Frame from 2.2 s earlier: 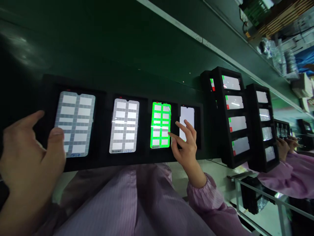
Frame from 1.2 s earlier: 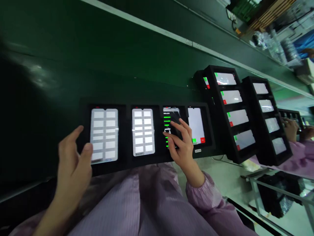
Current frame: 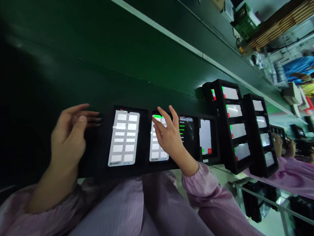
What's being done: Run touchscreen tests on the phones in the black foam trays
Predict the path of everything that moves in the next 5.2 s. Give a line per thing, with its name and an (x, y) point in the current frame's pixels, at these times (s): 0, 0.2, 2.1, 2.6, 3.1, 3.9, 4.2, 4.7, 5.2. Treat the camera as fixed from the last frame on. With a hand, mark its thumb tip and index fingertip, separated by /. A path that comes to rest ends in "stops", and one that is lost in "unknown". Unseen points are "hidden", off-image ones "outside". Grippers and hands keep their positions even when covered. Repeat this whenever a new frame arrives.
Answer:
right hand: (156, 124)/(149, 119) (156, 130)/(150, 124) (174, 160)/(167, 157) (173, 139)/(167, 136) (172, 122)/(166, 119) (164, 133)/(158, 131) (165, 151)/(158, 149) (168, 160)/(161, 160) (158, 157)/(152, 153)

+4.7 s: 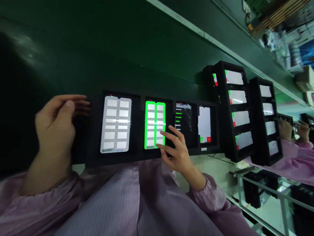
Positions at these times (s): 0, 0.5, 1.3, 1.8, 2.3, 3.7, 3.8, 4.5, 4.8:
left hand: (73, 102)/(83, 94) (73, 103)/(82, 96) (76, 104)/(85, 95) (77, 103)/(85, 95) (79, 103)/(87, 95) stops
right hand: (162, 146)/(156, 147) (153, 144)/(146, 140) (160, 136)/(154, 131) (163, 134)/(156, 131) (162, 130)/(154, 126) (163, 119)/(159, 119) (166, 118)/(161, 119) (166, 113)/(161, 115) (158, 112)/(154, 113)

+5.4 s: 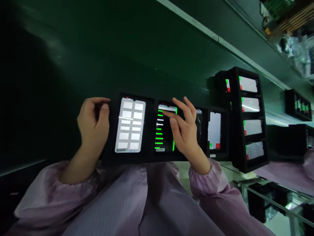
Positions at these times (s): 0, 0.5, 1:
left hand: (103, 105)/(108, 101) (100, 103)/(106, 100) (91, 100)/(100, 95)
right hand: (171, 118)/(161, 113) (141, 107)/(136, 104) (121, 105)/(117, 101)

